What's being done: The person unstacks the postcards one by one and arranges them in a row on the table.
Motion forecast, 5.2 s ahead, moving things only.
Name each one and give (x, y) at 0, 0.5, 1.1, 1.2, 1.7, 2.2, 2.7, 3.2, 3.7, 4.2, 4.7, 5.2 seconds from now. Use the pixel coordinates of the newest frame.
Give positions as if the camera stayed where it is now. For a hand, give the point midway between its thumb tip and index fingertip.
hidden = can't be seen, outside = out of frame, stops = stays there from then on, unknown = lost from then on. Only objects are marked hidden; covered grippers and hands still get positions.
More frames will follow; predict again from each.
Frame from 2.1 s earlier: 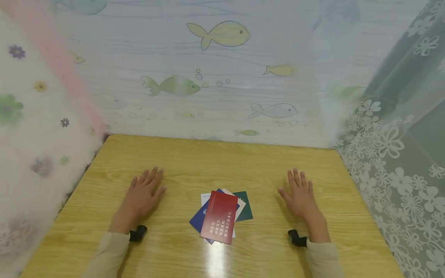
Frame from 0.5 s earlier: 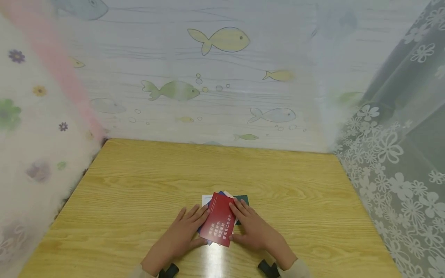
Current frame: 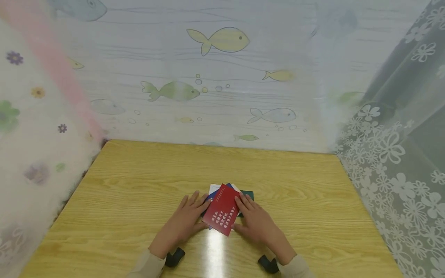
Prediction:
red postcard: (222, 209) (224, 202) (221, 204) (221, 204) (221, 203) (222, 203) (222, 203) (222, 201) (220, 198) (218, 192) (215, 182) (214, 173)
blue postcard: (211, 201) (215, 189) (224, 198) stops
pale pink postcard: (236, 188) (244, 193) (228, 213) stops
white postcard: (214, 188) (223, 180) stops
dark green postcard: (247, 196) (250, 197) (251, 208) stops
left hand: (208, 212) (201, 196) (201, 200) (202, 201) (201, 201) (202, 203) (201, 202) (199, 201) (198, 198) (197, 191) (194, 182) (194, 174)
right hand: (232, 212) (236, 217) (239, 215) (239, 209) (239, 204) (239, 205) (240, 203) (240, 201) (238, 199) (236, 193) (232, 183) (231, 173)

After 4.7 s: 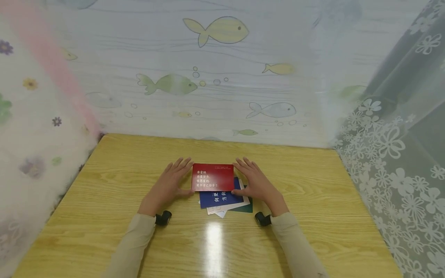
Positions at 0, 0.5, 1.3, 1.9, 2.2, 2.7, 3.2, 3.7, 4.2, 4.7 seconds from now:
red postcard: (213, 177) (212, 168) (210, 156) (205, 152) stops
left hand: (192, 177) (192, 169) (190, 155) (186, 151) (185, 152) unknown
right hand: (230, 178) (229, 168) (225, 157) unknown

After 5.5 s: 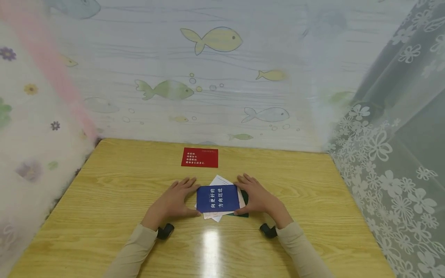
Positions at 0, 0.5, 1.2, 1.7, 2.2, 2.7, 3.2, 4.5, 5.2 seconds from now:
blue postcard: (218, 198) (218, 198) (217, 198) (217, 196) (217, 199) (217, 201) (221, 200) (226, 192) (230, 188)
left hand: (199, 199) (199, 199) (197, 197) (196, 196) (196, 200) (196, 201) (199, 200) (206, 192) (211, 186)
right hand: (232, 198) (234, 200) (234, 197) (236, 197) (237, 200) (237, 202) (240, 202) (245, 193) (248, 189)

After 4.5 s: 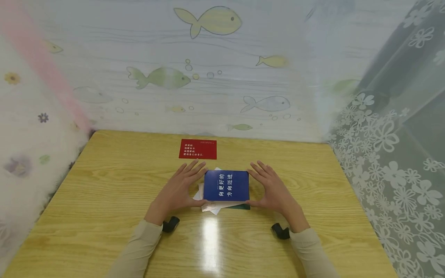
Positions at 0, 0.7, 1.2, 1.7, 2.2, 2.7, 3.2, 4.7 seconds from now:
blue postcard: (226, 185) (230, 180) (233, 177) (235, 175) (235, 170) (235, 164) (235, 156) (234, 152)
left hand: (205, 186) (210, 180) (214, 176) (215, 175) (215, 170) (216, 164) (217, 156) unknown
right hand: (245, 186) (248, 182) (250, 178) (251, 176) (251, 171) (250, 165) (250, 158) (248, 152)

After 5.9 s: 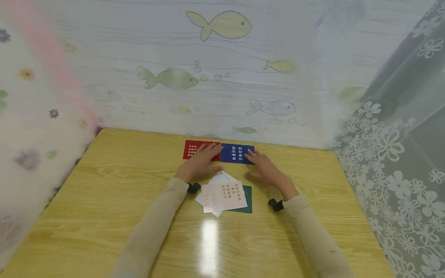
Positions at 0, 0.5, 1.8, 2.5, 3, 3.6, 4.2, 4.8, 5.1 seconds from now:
pale pink postcard: (224, 196) (224, 196) (224, 196) (225, 197) (224, 197) (224, 195) (226, 193) (229, 195) (234, 195)
left hand: (221, 158) (221, 165) (207, 196) (206, 198) (206, 197) (204, 194) (204, 192) (207, 193) (213, 194)
right hand: (243, 164) (237, 174) (236, 196) (239, 198) (240, 200) (242, 197) (245, 196) (248, 198) (253, 198)

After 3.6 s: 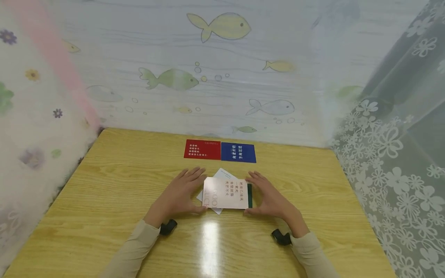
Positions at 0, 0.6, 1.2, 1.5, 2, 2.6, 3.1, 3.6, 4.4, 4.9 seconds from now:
pale pink postcard: (225, 193) (227, 192) (230, 193) (235, 193) (244, 191) (252, 190) (258, 187) (261, 184) (265, 179) (267, 173)
left hand: (205, 192) (205, 190) (208, 192) (214, 192) (223, 188) (232, 186) (238, 184) (242, 181) (247, 176) (249, 170)
right hand: (243, 196) (246, 194) (248, 196) (253, 196) (262, 195) (270, 193) (274, 189) (277, 187) (280, 182) (281, 175)

